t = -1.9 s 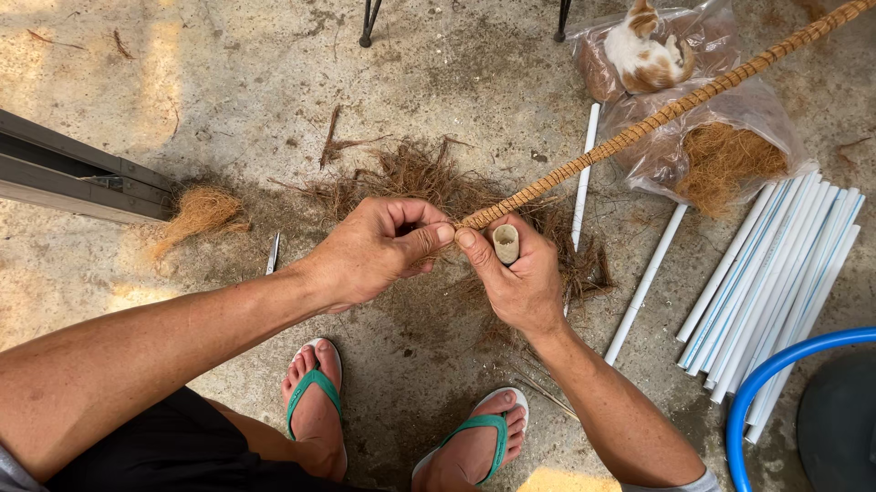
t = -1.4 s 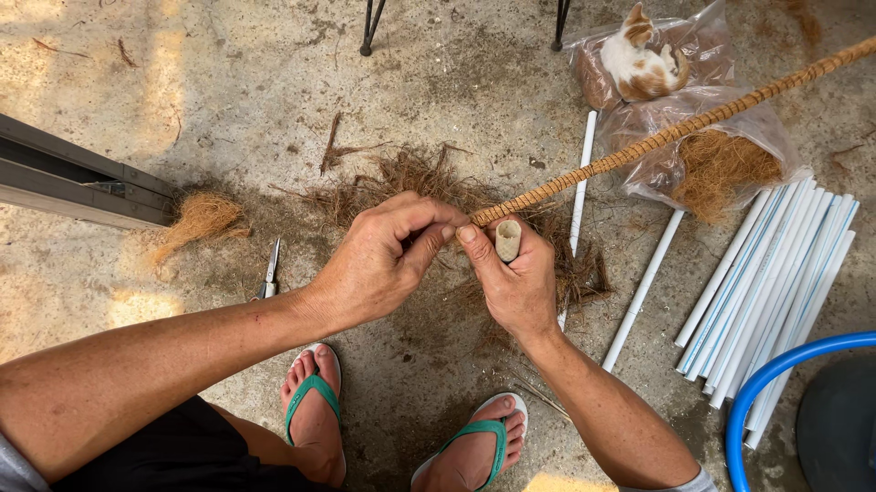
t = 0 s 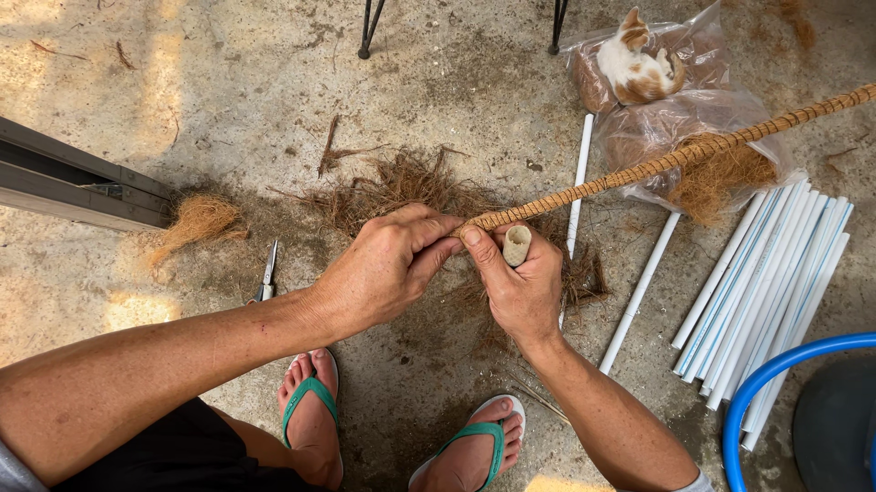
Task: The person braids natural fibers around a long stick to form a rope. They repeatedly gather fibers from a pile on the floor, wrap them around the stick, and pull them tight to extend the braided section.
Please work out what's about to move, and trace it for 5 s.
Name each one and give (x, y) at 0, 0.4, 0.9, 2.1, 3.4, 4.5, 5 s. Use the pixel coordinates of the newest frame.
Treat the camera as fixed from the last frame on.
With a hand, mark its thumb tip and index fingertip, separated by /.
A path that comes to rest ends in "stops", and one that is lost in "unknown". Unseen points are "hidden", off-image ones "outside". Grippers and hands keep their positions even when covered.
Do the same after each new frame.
long fiber-wrapped stick: (623, 176) (617, 159) (577, 145) (556, 138) (487, 287) (439, 325) (524, 240)
beige tube thread spool: (516, 247) (523, 254) (534, 261) (528, 286) (481, 348) (452, 283) (504, 235)
left hand: (454, 250)/(460, 226) (455, 245)/(455, 248) (461, 240)/(455, 268) (455, 226)/(461, 251) (418, 287)/(432, 262) (352, 275)/(385, 261) unknown
right hand: (473, 235)/(474, 250) (479, 242)/(472, 230) (488, 248)/(483, 223) (483, 269)/(481, 253) (452, 325)/(482, 325) (431, 301)/(433, 303) (480, 245)/(482, 243)

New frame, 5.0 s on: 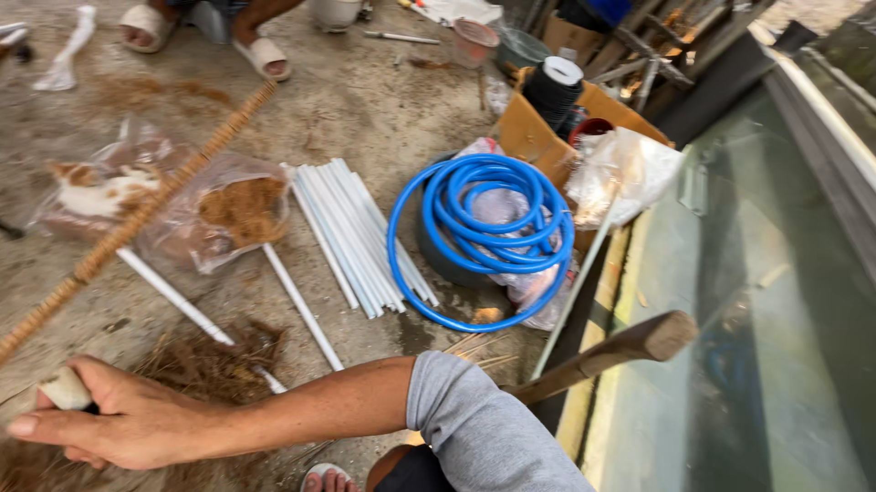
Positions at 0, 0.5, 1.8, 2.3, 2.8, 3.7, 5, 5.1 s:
long fiber-wrapped stick: (87, 376) (35, 196) (67, 384) (130, 369) (88, 413) (79, 420) (124, 464) (143, 451)
beige tube thread spool: (68, 391) (46, 273) (90, 375) (116, 370) (110, 381) (108, 433) (72, 408) (58, 412)
right hand: (35, 420)/(63, 416) outside/(24, 275) (51, 402)/(78, 371) (75, 400)/(107, 376) (93, 411)/(103, 378) (98, 440)/(90, 413) (43, 452)/(84, 432) (25, 451)/(65, 437)

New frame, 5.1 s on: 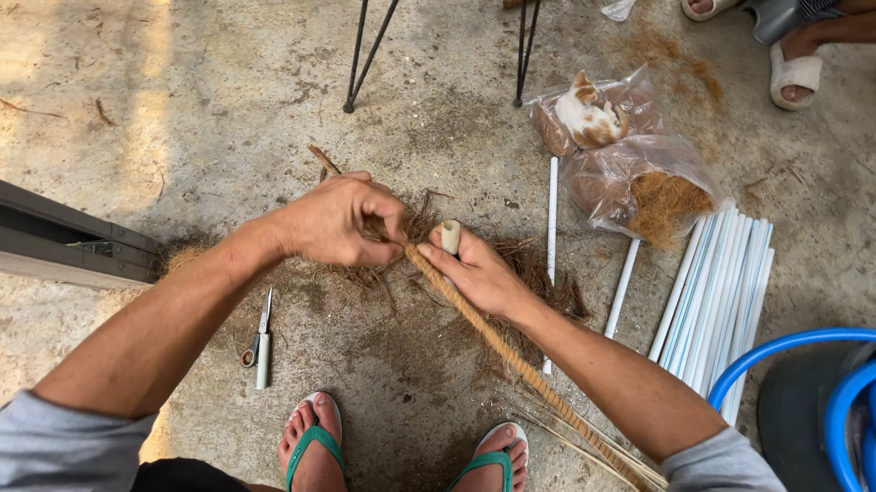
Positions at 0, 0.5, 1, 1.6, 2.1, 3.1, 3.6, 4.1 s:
long fiber-wrapped stick: (468, 312) (493, 296) (544, 156) (610, 160) (599, 231) (614, 181) (593, 192) (558, 214)
beige tube thread spool: (449, 241) (418, 251) (453, 246) (496, 284) (489, 314) (520, 264) (519, 269) (526, 257)
left hand: (394, 260)/(382, 253) (366, 242)/(364, 237) (409, 231)/(408, 233) (451, 251)/(446, 252) (458, 270)/(452, 273) (456, 257)/(467, 265) (455, 261)/(460, 274) (401, 238)/(403, 244)
right hand: (423, 248)/(437, 257) (398, 240)/(398, 244) (429, 240)/(442, 255) (461, 278)/(482, 279) (459, 295)/(483, 300) (490, 278)/(485, 240) (484, 279)/(475, 262) (495, 262)/(486, 252)

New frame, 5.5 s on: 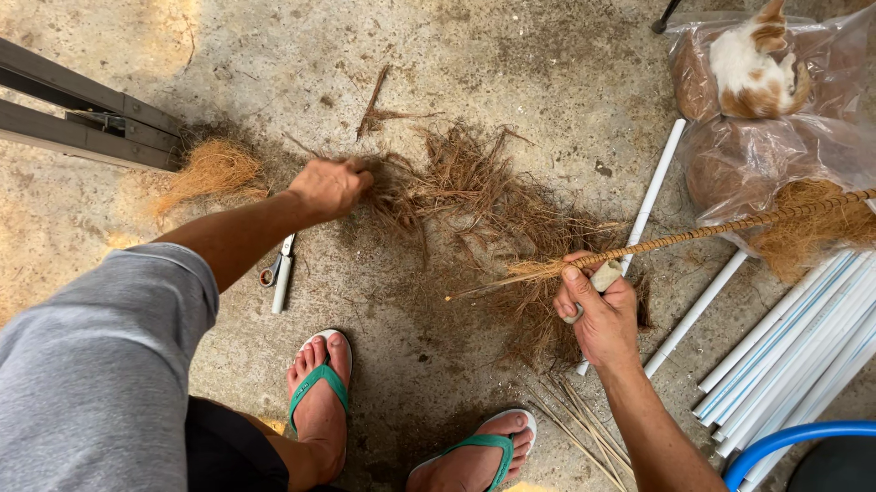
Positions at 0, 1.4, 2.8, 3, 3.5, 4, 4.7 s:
long fiber-wrapped stick: (671, 239) (704, 278) (678, 283) (676, 283) (671, 279) (699, 280) (700, 265)
beige tube thread spool: (598, 283) (662, 301) (667, 308) (668, 305) (664, 303) (661, 305) (636, 296)
left hand: (360, 181)/(351, 191) outside/(626, 490) (695, 351)/(650, 308) (696, 344)/(643, 301) (697, 343)/(666, 332) (639, 284)/(585, 292) (426, 177)/(468, 160)
right hand: (573, 274)/(567, 262) (632, 287)/(631, 273) (642, 288)/(637, 284) (642, 288)/(638, 281) (634, 286)/(631, 279) (636, 290)/(631, 278) (611, 283)/(604, 270)

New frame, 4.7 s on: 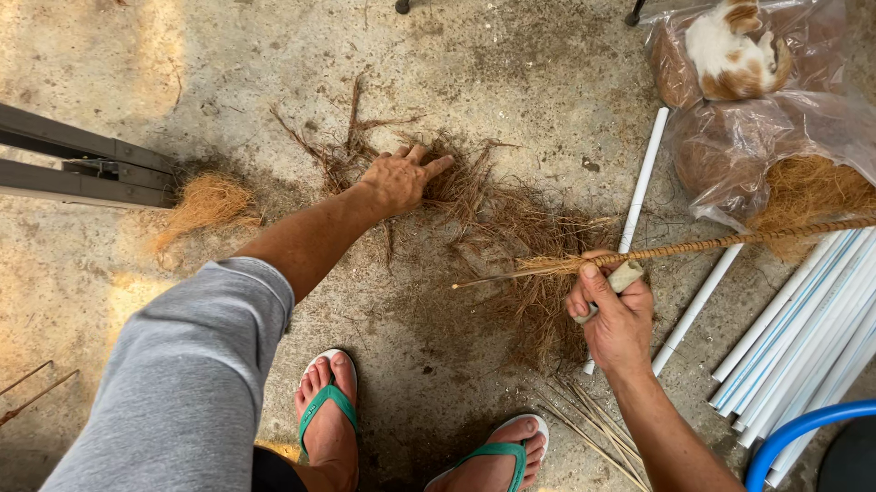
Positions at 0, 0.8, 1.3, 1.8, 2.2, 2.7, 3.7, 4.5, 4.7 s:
clump of dark coarse fibers: (445, 180) (440, 144) (451, 145) (453, 150) (452, 151) (453, 152) (449, 159) (454, 154) (457, 152)
left hand: (407, 177)/(447, 157) (408, 139)/(419, 141) (415, 127)/(419, 127) (405, 180)/(427, 146) (410, 162)/(407, 154) (408, 154)/(414, 158) (344, 156)/(349, 159) (422, 155)/(431, 155) (442, 154)/(448, 157)

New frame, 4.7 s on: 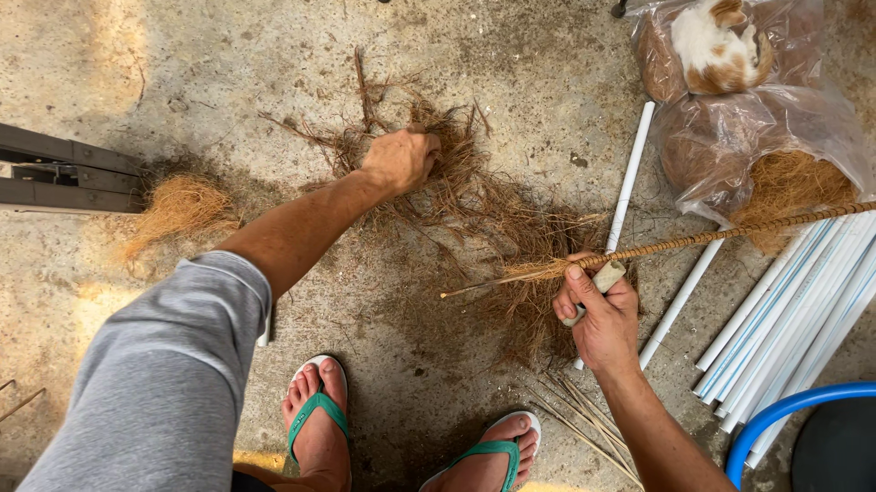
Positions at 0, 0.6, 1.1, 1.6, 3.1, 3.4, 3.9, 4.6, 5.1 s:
long fiber-wrapped stick: (671, 243) (674, 245) (679, 228) (680, 222) (714, 236) (677, 225) (659, 192) (650, 188) (646, 197)
beige tube thread spool: (602, 282) (604, 282) (605, 253) (597, 238) (651, 245) (593, 240) (542, 232) (536, 215) (539, 233)
clump of dark coarse fibers: (438, 153) (445, 163) (456, 196) (445, 214) stops
small golden fiber tuft: hidden hidden (457, 183) (456, 183) (378, 91) (412, 172) (428, 174) (427, 174) (418, 145)
left hand: (422, 154)/(427, 156) (419, 155)/(425, 145) (435, 176)/(438, 168) (438, 183)/(422, 192) (376, 110)/(370, 108) (405, 192)/(407, 182) (416, 197)/(415, 187) (416, 193)/(413, 191) (413, 159)/(408, 157)
right hand: (576, 273)/(571, 261) (579, 274)/(573, 262) (578, 234)/(573, 227) (571, 220)/(571, 222) (630, 214)/(628, 211) (563, 220)/(561, 213) (514, 222)/(512, 216) (508, 204)/(507, 202) (513, 223)/(510, 222)

